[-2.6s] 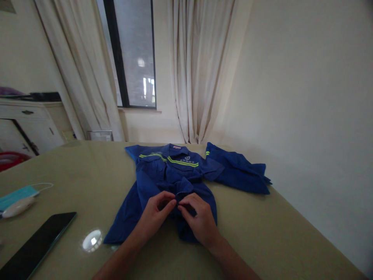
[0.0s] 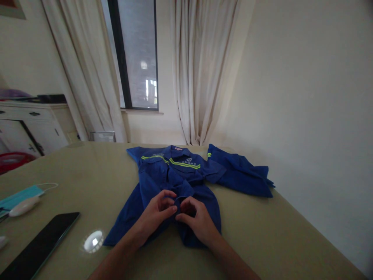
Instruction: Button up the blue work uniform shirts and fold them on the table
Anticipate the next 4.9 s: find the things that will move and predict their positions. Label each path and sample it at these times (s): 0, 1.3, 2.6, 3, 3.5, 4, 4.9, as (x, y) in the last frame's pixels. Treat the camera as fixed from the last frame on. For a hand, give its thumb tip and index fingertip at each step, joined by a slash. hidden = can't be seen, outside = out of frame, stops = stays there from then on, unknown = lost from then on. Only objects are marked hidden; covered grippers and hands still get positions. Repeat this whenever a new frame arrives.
blue work shirt with neon stripes: (173, 188) (174, 188) (174, 188) (173, 188) (174, 187) (174, 187) (174, 217)
left hand: (178, 206)/(177, 197) (181, 210)/(179, 193) (178, 213)/(181, 197) (177, 215)/(183, 200) (178, 207)/(178, 198) (172, 203)/(176, 202) outside/(116, 279)
right hand: (176, 216)/(181, 211) (184, 209)/(181, 208) (185, 209)/(181, 210) (186, 209)/(183, 212) (186, 204)/(183, 207) (175, 226)/(173, 204) outside/(247, 278)

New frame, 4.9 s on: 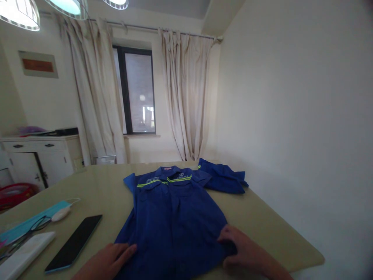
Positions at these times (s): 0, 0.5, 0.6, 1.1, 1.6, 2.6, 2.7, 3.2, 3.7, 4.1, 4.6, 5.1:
blue work shirt with neon stripes: (171, 207) (169, 203) (169, 200) (171, 194) stops
left hand: (133, 246)/(133, 253) (167, 214)/(168, 204) (165, 209)/(166, 200) (168, 204)/(172, 200) (172, 218)/(174, 209) (171, 208)/(171, 211) (171, 207)/(171, 209) (171, 205)/(173, 206) (171, 206)/(174, 206) (173, 204)/(176, 205) stops
right hand: (226, 248)/(219, 239) (170, 219)/(171, 206) (170, 215)/(171, 202) (177, 206)/(171, 197) (177, 201)/(176, 197) (175, 208)/(176, 196) (175, 208)/(176, 195) (176, 201)/(179, 192) (176, 204)/(178, 191) (179, 205)/(176, 193) stops

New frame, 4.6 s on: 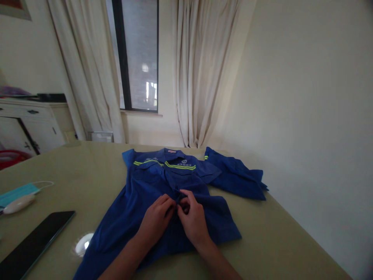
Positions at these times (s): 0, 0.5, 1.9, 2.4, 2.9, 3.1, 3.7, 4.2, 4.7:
right hand: (180, 207)/(179, 191) (180, 208)/(179, 192) (181, 212)/(175, 198) (183, 200)/(186, 190) (178, 208)/(184, 191) (182, 206)/(185, 188) (178, 204)/(179, 193) (177, 205)/(177, 197) (179, 201)/(177, 195)

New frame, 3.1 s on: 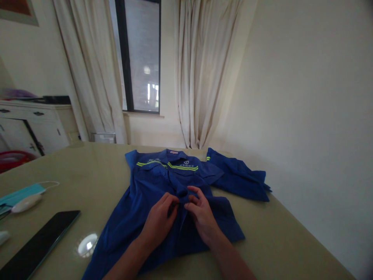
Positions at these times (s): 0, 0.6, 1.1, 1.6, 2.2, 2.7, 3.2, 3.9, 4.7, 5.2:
right hand: (185, 206)/(188, 189) (181, 205)/(182, 193) (180, 205)/(179, 198) (182, 201)/(179, 195) (179, 206)/(179, 193) (181, 204)/(179, 194) (182, 204)/(178, 202) (179, 204)/(176, 202) (184, 203)/(177, 199) (181, 205)/(177, 204)

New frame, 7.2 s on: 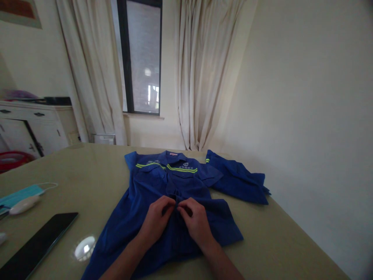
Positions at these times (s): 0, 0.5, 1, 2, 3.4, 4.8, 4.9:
blue work shirt with neon stripes: (173, 194) (173, 195) (173, 194) (173, 196) (171, 207) stops
left hand: (174, 206)/(178, 207) (177, 205)/(177, 205) (178, 204)/(175, 208) (176, 204)/(171, 207) (173, 226)/(176, 227) (167, 219)/(169, 215) (165, 218)/(166, 215)
right hand: (180, 207)/(177, 209) (180, 205)/(178, 208) (181, 206)/(177, 210) (180, 208)/(176, 209) (180, 222)/(178, 223) (175, 200)/(170, 198) (173, 200)/(171, 193)

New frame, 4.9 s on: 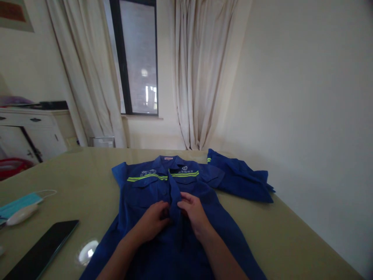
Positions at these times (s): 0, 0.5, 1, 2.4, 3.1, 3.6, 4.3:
blue work shirt with neon stripes: (174, 210) (171, 213) (172, 213) (173, 213) (172, 217) (172, 218) (171, 220)
left hand: (168, 220)/(169, 218) (164, 217)/(168, 213) (166, 203)/(167, 203) (170, 208)/(173, 209) (173, 202)/(172, 202) (169, 208)/(174, 205) (160, 199)/(162, 192)
right hand: (176, 202)/(174, 195) (177, 208)/(181, 216) (180, 196)/(180, 199) (176, 208)/(173, 207) (174, 206)/(172, 206) (175, 207)/(174, 210) (183, 202)/(181, 193)

